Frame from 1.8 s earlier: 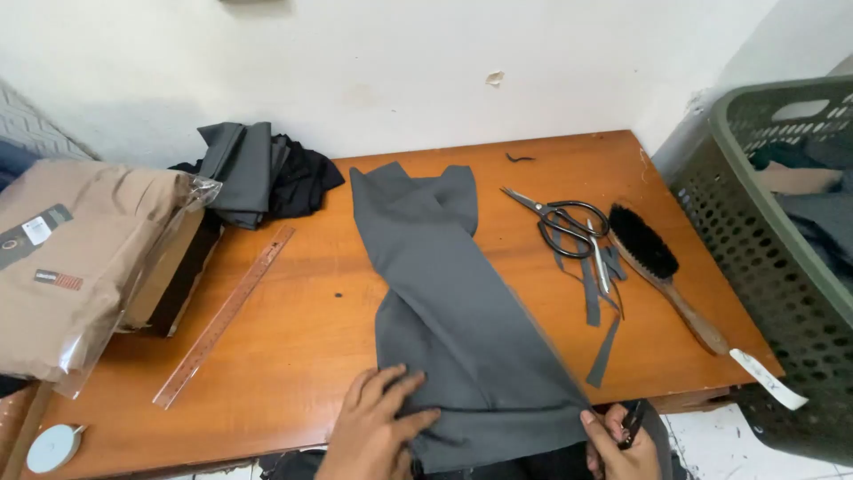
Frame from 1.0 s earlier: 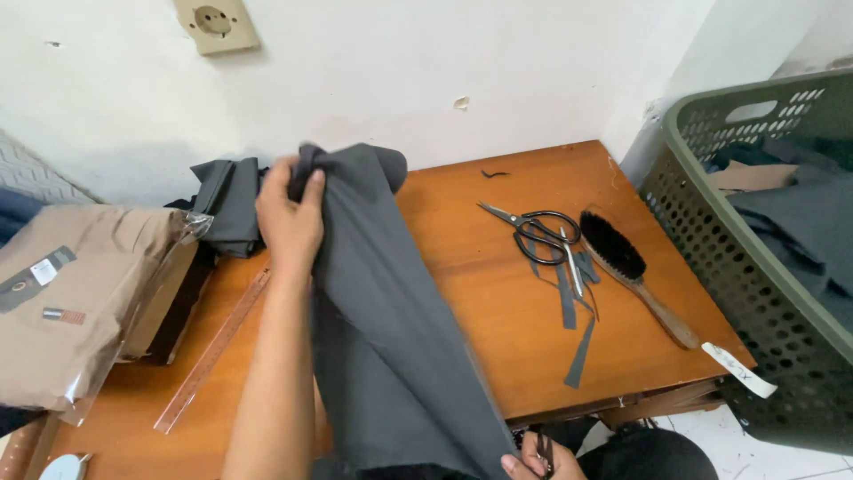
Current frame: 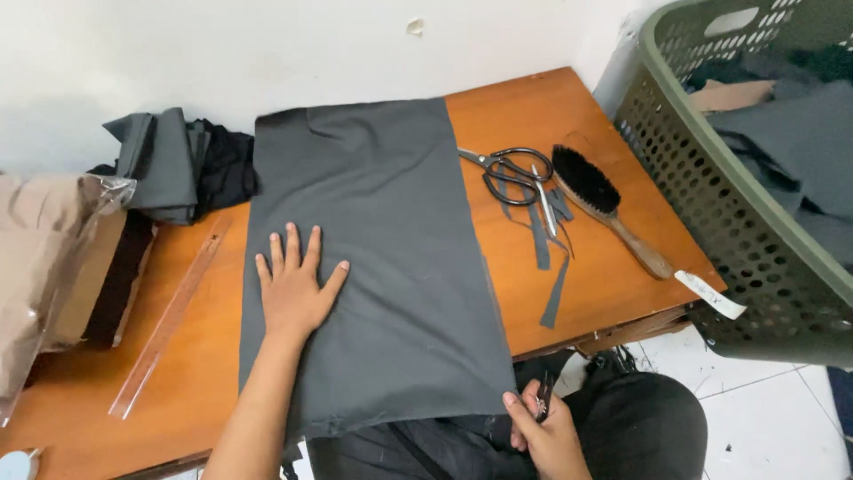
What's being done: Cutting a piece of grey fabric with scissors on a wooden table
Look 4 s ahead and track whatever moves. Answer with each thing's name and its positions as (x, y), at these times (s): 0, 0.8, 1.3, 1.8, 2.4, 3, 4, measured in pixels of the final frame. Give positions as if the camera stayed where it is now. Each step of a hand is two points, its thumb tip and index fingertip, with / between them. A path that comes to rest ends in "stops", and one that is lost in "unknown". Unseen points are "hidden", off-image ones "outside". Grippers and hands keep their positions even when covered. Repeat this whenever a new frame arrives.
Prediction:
small black thread snips: (544, 397) (552, 413) (536, 416) (545, 437) (535, 451) stops
left hand: (344, 265)/(313, 227) (488, 455)/(481, 443) (504, 472)/(501, 456) (487, 399)/(494, 405) (515, 414)/(518, 426) stops
right hand: (508, 392)/(531, 413) (562, 396)/(539, 408) (547, 403)/(518, 415) (552, 424)/(527, 441) (542, 436)/(526, 469) (537, 434)/(525, 470) (535, 431)/(526, 468)

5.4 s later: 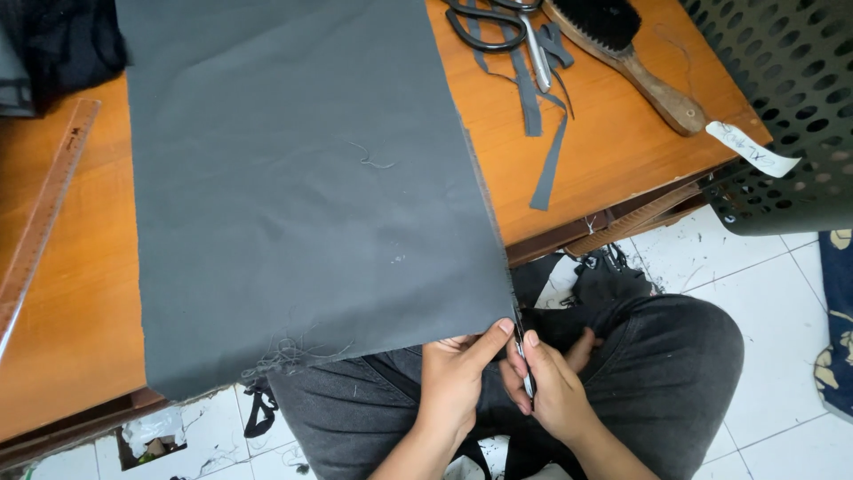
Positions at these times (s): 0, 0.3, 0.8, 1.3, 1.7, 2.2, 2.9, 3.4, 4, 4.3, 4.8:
small black thread snips: (522, 352) (524, 353) (525, 354) (525, 358) (525, 360) (523, 357) (522, 359) (524, 363) (523, 362) (525, 367) (529, 374)
left hand: (511, 320)/(508, 355) (510, 321)/(509, 355) (512, 322)/(512, 359) (510, 323)/(510, 344) (509, 326)/(512, 338) (511, 325)/(510, 354) (511, 326)/(508, 357) (512, 329)/(507, 358) (512, 329)/(507, 360) (512, 333)/(507, 343) (514, 336)/(508, 344)
right hand: (526, 333)/(519, 380) (528, 335)/(521, 381) (531, 337)/(522, 382) (532, 344)/(521, 387) (530, 344)/(522, 387) (527, 339)/(519, 384) (526, 341)/(519, 385) (529, 346)/(518, 389) (528, 345)/(518, 389) (532, 350)/(520, 392) (534, 355)/(524, 398)

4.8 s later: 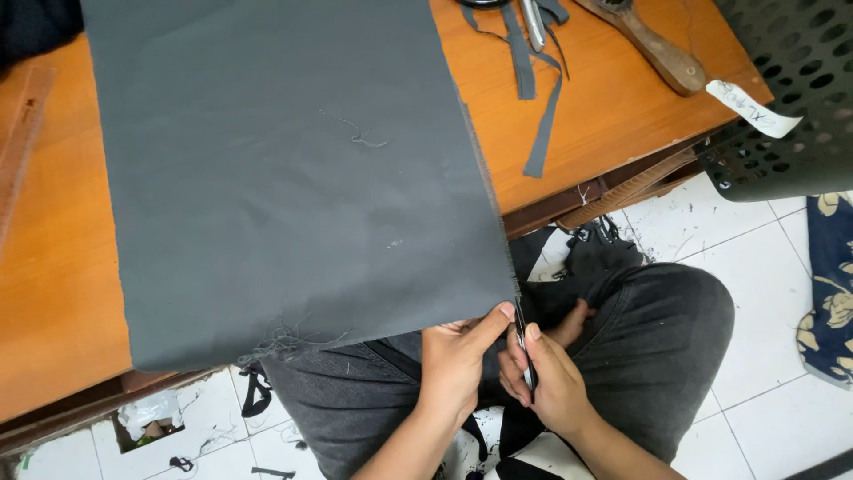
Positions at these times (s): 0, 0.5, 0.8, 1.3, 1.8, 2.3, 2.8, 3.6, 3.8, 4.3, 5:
left hand: (509, 306)/(502, 314) (512, 308)/(504, 328) (510, 311)/(508, 318) (511, 310)/(508, 343) (513, 310)/(512, 337) (514, 309)/(511, 341) (514, 309)/(518, 351) (512, 313)/(516, 350) (512, 313)/(516, 345) (521, 315)/(524, 356) (519, 314)/(523, 351)

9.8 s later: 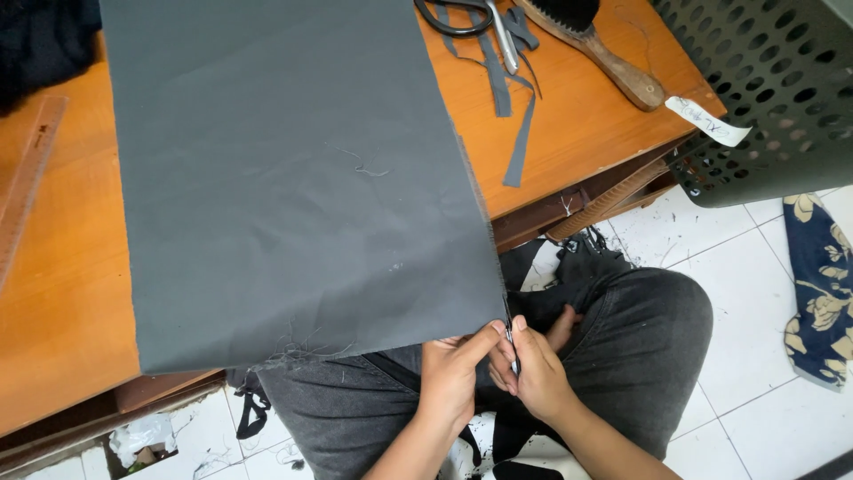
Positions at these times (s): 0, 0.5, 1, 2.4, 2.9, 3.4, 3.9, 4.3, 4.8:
large grey fabric piece: (291, 141) (291, 142) (287, 140) (281, 156) (268, 171) (278, 141) (295, 133) (309, 130) (315, 141)
small black thread snips: (512, 336) (511, 334) (509, 335) (508, 359) (615, 399) (570, 290) (539, 296) (572, 315) (543, 326)
left hand: (503, 323)/(512, 356) (503, 322)/(510, 357) (486, 318)/(492, 314) (470, 316)/(481, 316) (465, 318)/(478, 349) (493, 299)/(501, 326) (497, 290)/(505, 323) (500, 296)/(497, 313) (503, 296)/(497, 308)
right hand: (516, 317)/(508, 365) (516, 319)/(508, 366) (519, 320)/(506, 359) (519, 327)/(487, 355) (635, 385)/(575, 405) (590, 272)/(554, 296) (549, 284)/(527, 304) (581, 294)/(559, 326) (550, 311)/(532, 335)

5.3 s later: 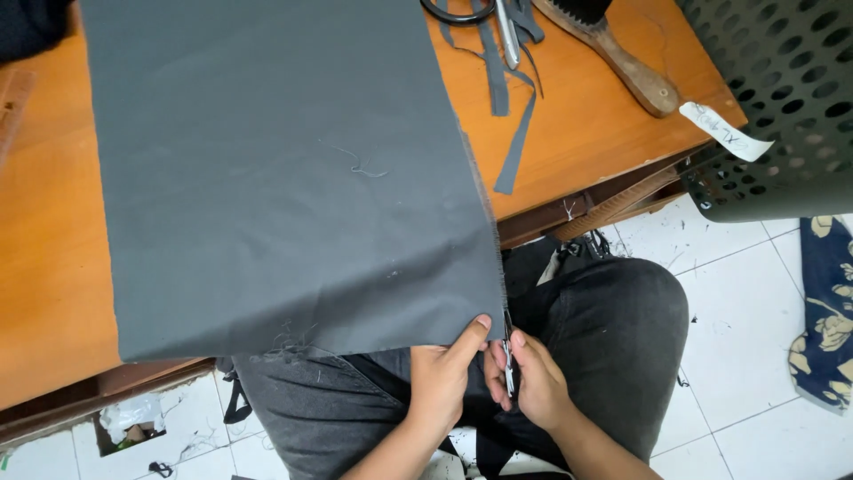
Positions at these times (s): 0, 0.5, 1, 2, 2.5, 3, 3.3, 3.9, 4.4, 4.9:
left hand: (484, 318)/(474, 332) (488, 321)/(491, 353) (492, 311)/(513, 340) (490, 314)/(475, 311) (494, 315)/(493, 342) (491, 316)/(490, 334) (492, 314)/(488, 329) (489, 316)/(475, 323) (493, 317)/(485, 336) (492, 319)/(489, 350)

